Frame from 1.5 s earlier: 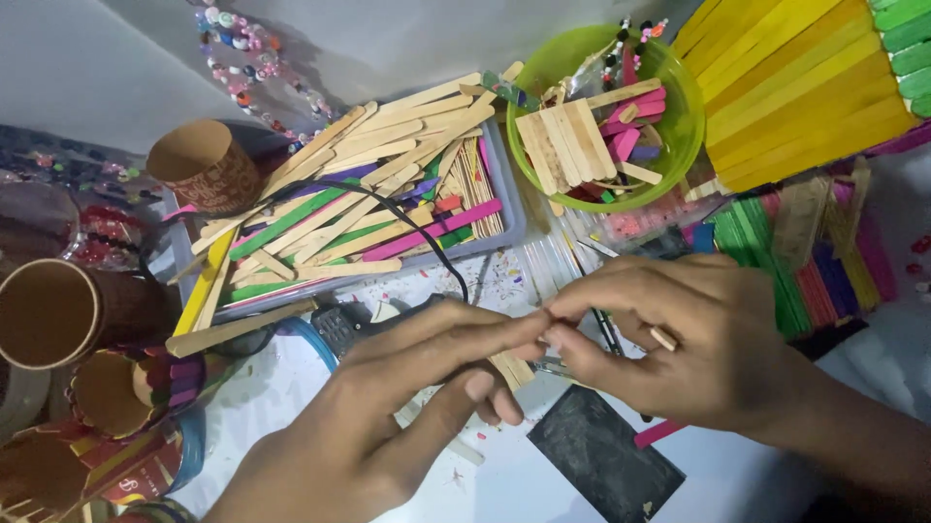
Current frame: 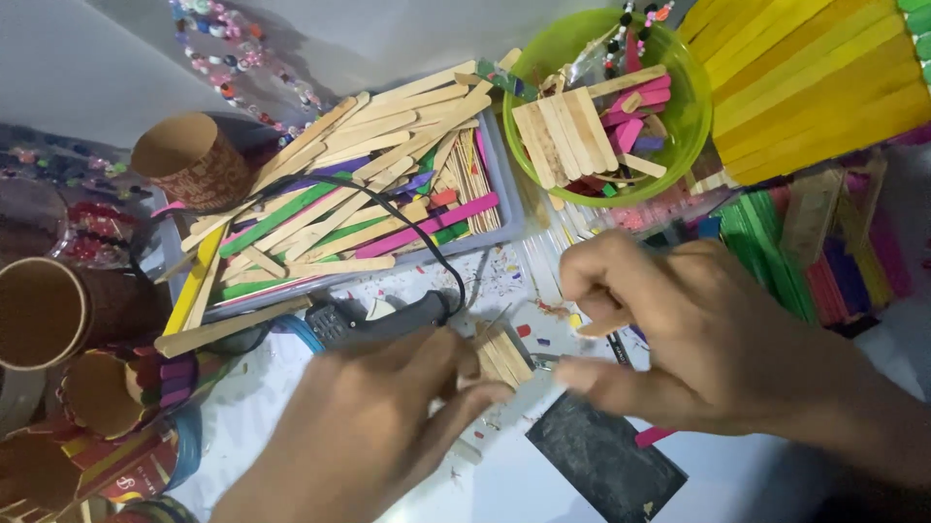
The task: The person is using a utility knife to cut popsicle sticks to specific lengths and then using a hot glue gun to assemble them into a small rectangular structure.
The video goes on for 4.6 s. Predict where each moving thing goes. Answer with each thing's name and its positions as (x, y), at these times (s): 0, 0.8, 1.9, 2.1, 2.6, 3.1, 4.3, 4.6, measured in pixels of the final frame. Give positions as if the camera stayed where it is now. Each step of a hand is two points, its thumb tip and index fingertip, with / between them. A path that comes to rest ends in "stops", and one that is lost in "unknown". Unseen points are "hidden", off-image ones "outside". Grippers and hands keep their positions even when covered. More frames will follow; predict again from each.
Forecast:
small popsicle-stick box: (499, 359) (514, 404) (515, 378) (512, 377) (504, 370) (504, 369) (483, 417) (487, 412)
plain wooden popsicle stick: (608, 323) (574, 354) hidden hidden hidden hidden hidden hidden
left hand: (501, 392)/(456, 387) (520, 439)/(503, 358) (514, 426)/(485, 389) (516, 427)/(460, 378) (512, 417)/(471, 378) (513, 420)/(475, 380) (517, 426)/(507, 391) (502, 417)/(498, 398)
right hand: (563, 370)/(577, 305) (568, 389)/(535, 342) (544, 419)/(521, 398) (547, 426)/(533, 413) (549, 420)/(519, 402) (549, 417)/(520, 405) (526, 415)/(515, 382) (531, 404)/(519, 384)

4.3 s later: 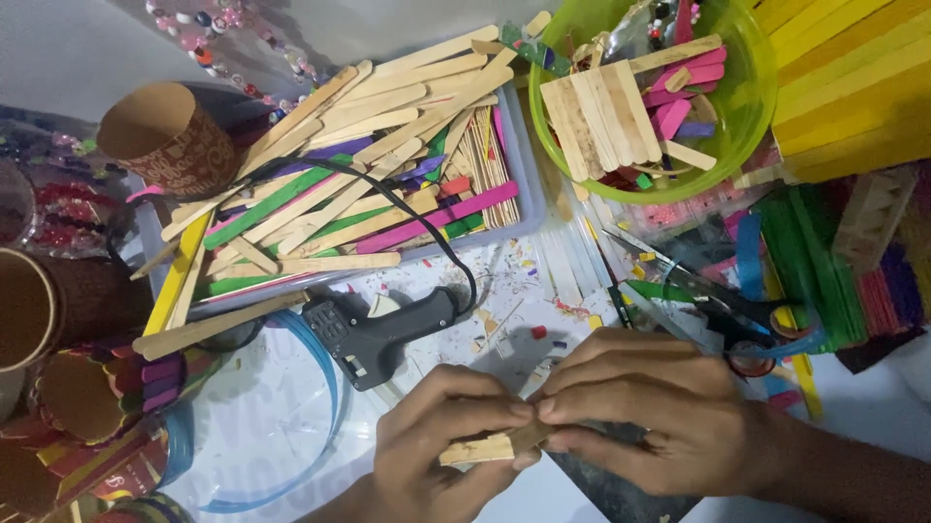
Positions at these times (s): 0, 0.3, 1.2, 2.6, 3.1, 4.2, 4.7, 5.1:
small popsicle-stick box: (498, 439) (503, 436) (514, 419) (558, 461) (552, 443) (526, 421) stops
plain wooden popsicle stick: hidden hidden hidden (608, 408) (583, 406) (525, 366) (531, 370) (535, 372)
left hand: (535, 447)/(524, 410) (519, 440)/(515, 419) (518, 444)/(511, 408) (526, 421)/(547, 401) (521, 403)/(543, 382) (491, 398)/(514, 374) (493, 393)/(525, 362) (493, 400)/(526, 371)
right hand: (546, 440)/(536, 404) (553, 429)/(540, 406) (550, 435)/(554, 412) (572, 428)/(559, 396) (567, 413)/(549, 382) (549, 382)/(552, 373) (543, 381)/(544, 371) (552, 381)/(551, 375)

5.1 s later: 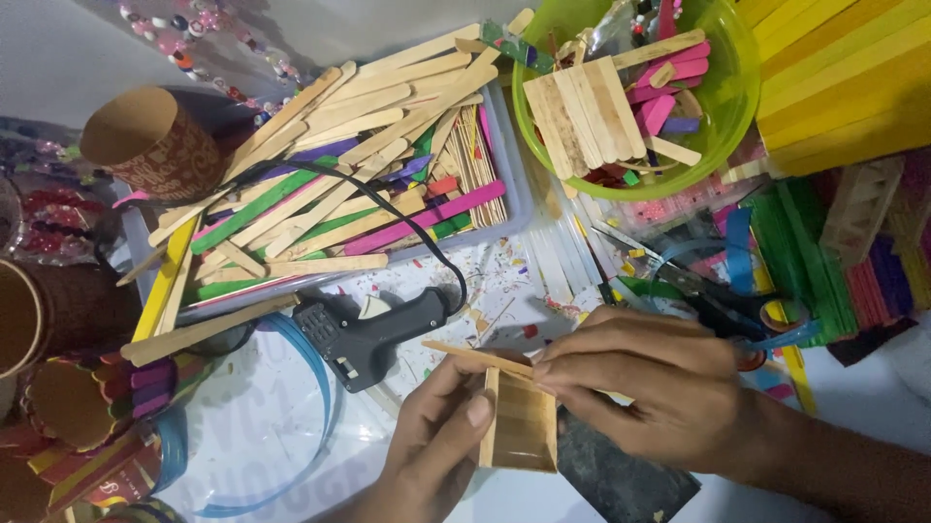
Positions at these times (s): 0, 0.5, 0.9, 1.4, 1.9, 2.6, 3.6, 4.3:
small popsicle-stick box: (519, 421) (512, 460) (271, 503) outside (388, 435) (430, 437) (452, 427) (455, 427)
plain wooden popsicle stick: (524, 370) (517, 372) (250, 381) (94, 394) (384, 339) (365, 348) (379, 345) (385, 346)
black hot glue gun: (367, 331) (367, 331) (367, 331) (376, 379) (622, 487) (588, 479) stops
left hand: (483, 400)/(516, 370) (490, 448)/(501, 355) outside/(197, 378) outside/(10, 384) (335, 456)/(365, 312) (418, 521)/(337, 335) (436, 504)/(345, 335) (443, 507)/(352, 337)
right hand: (540, 380)/(539, 374) (567, 371)/(551, 340) (436, 363)/(414, 356) (429, 364)/(368, 338) outside/(543, 412) (579, 468)/(542, 435) (569, 483)/(546, 451) (579, 468)/(559, 443)

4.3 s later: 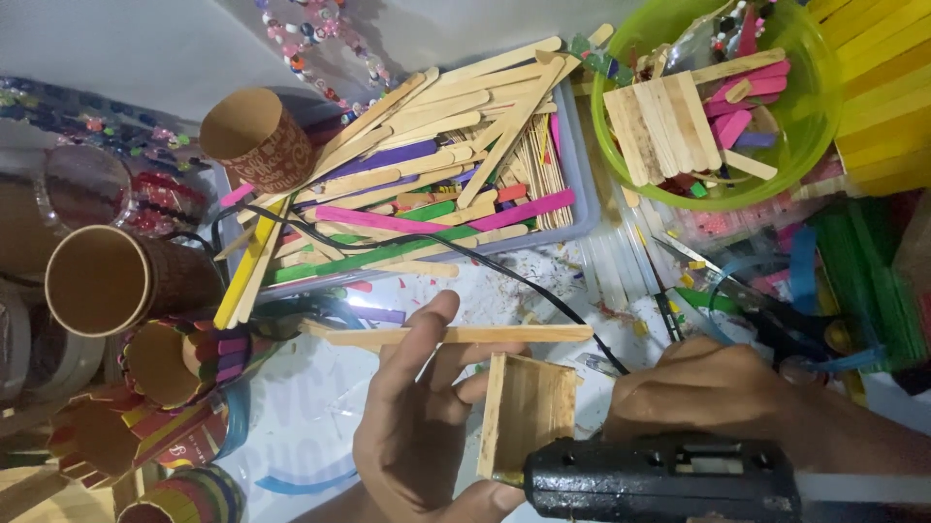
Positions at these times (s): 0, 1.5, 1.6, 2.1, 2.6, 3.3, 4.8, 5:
small popsicle-stick box: (527, 415) (525, 417) (526, 417) (525, 419) (527, 420) (530, 420) (532, 443) (532, 443)
plain wooden popsicle stick: (463, 334) (461, 338) (462, 339) (458, 340) (459, 341) (464, 342) (461, 354) (461, 355)
black hot glue gun: (658, 478) (663, 473) (661, 475) (665, 474) (668, 475) (663, 472) (677, 404) (678, 405)
left hand: (514, 490)/(430, 324) (511, 492)/(432, 327) (508, 491)/(430, 327) (511, 494)/(426, 327) (512, 494)/(425, 327) (518, 497)/(433, 329) outside/(428, 343) outside/(428, 345)
right hand: (653, 465)/(620, 445) (678, 495)/(618, 450) (687, 509)/(616, 441) (686, 500)/(620, 449) (681, 486)/(622, 444) (684, 499)/(604, 427) (646, 432)/(625, 399) (648, 429)/(632, 407)

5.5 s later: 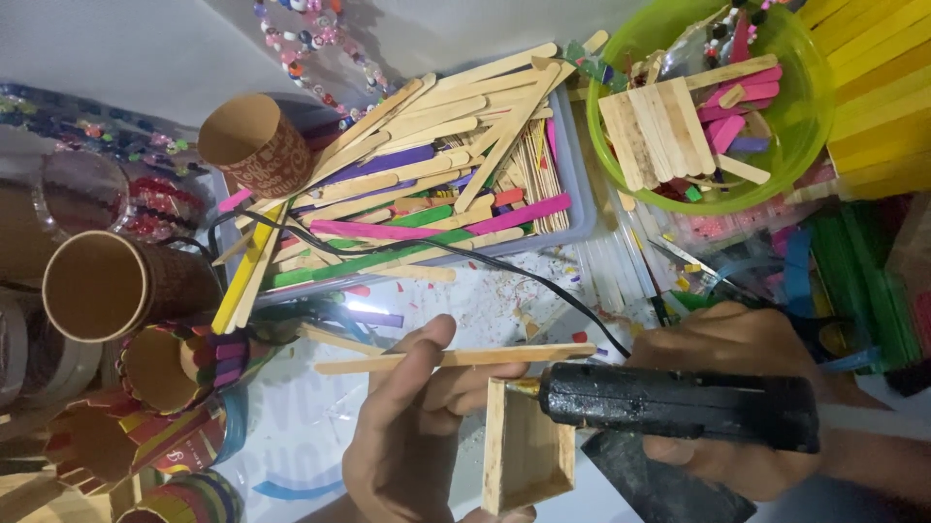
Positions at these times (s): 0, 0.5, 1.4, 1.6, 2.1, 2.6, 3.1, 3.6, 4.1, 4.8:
small popsicle-stick box: (528, 445) (525, 446) (518, 442) (517, 442) (506, 442) (406, 382) (495, 459) (573, 473) (554, 447) (524, 414)
plain wooden popsicle stick: (457, 357) (452, 358) (444, 357) (443, 358) (432, 357) (323, 298) (451, 343) (603, 286) (573, 393) (562, 398)
black hot glue gun: (675, 405) (678, 400) (671, 404) (668, 404) (669, 401) (696, 473) (577, 376) (581, 332) stops
left hand: (515, 522)/(424, 348) outside/(418, 351) (511, 513)/(406, 351) (509, 516)/(406, 353) (504, 517)/(397, 355) (399, 456)/(268, 299) (463, 514)/(415, 316) (532, 518)/(531, 373) (500, 457)/(514, 335) (475, 424)/(505, 372)
right hand: (644, 427)/(630, 408) (642, 430)/(639, 402) (645, 427)/(629, 403) (647, 434)/(620, 395) (646, 433)/(625, 390) (735, 483)/(633, 405) (627, 398)/(582, 347) (690, 317)/(675, 264) (683, 404)/(648, 350) (649, 387)/(645, 350)

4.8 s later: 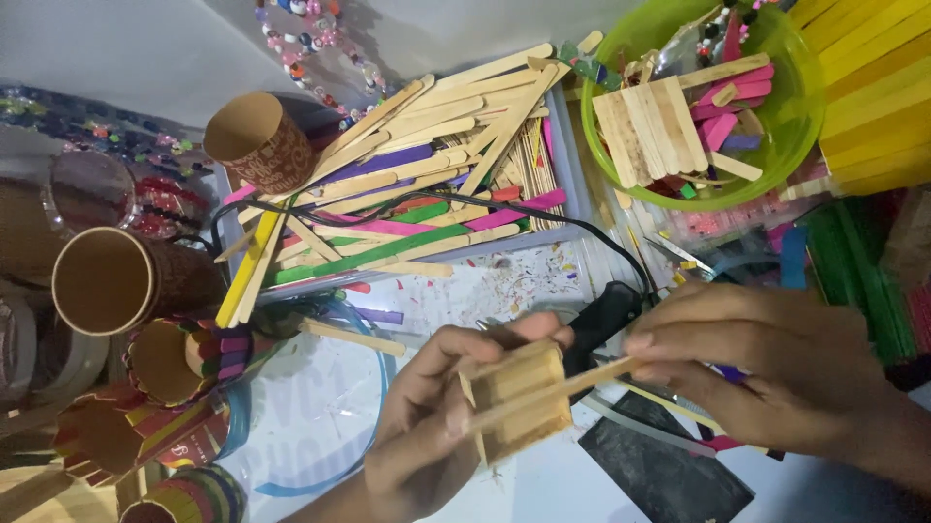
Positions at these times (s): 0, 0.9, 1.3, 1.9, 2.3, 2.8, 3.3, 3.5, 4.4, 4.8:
small popsicle-stick box: (516, 402) (524, 398) (529, 402) (537, 405) (538, 404) (556, 413) (555, 405) (558, 407) (565, 404) (568, 405)
plain wooden popsicle stick: (556, 391) (535, 384) (532, 394) (533, 393) (535, 396) (549, 409) (550, 411) stops
left hand: (469, 412)/(498, 362) (467, 399)/(514, 346) (469, 412)/(513, 356) (483, 416)/(517, 368) (483, 417)/(521, 373) (511, 426)/(548, 378) (540, 437)/(544, 378) (547, 436)/(534, 403) (554, 425)/(548, 406) (547, 427)/(538, 416)
right hand: (641, 380)/(636, 343) (618, 377)/(596, 339) (610, 388)/(591, 346) (624, 396)/(605, 349) (625, 396)/(606, 353) (617, 429)/(600, 397) (614, 425)/(591, 390) (608, 435)/(588, 401) (604, 429)/(589, 403) (627, 442)/(606, 382)

